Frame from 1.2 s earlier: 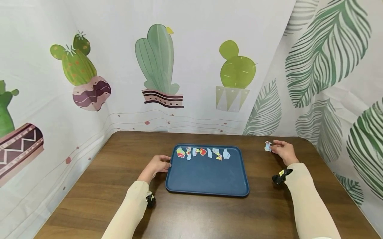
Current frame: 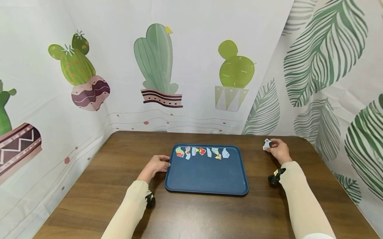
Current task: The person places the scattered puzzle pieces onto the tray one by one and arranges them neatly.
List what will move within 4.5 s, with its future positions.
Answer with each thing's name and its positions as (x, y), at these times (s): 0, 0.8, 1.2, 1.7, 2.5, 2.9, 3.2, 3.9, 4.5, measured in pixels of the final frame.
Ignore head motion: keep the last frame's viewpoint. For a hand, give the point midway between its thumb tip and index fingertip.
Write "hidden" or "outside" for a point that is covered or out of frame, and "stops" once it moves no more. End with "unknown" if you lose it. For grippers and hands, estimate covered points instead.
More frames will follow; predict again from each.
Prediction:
light blue puzzle piece: (267, 144) (266, 144) (259, 141) (247, 137) (218, 143) (203, 149) (193, 155) (179, 164) (176, 166)
right hand: (270, 145) (270, 142) (264, 140) (252, 137) (223, 142) (207, 148) (197, 153) (182, 162) (179, 165)

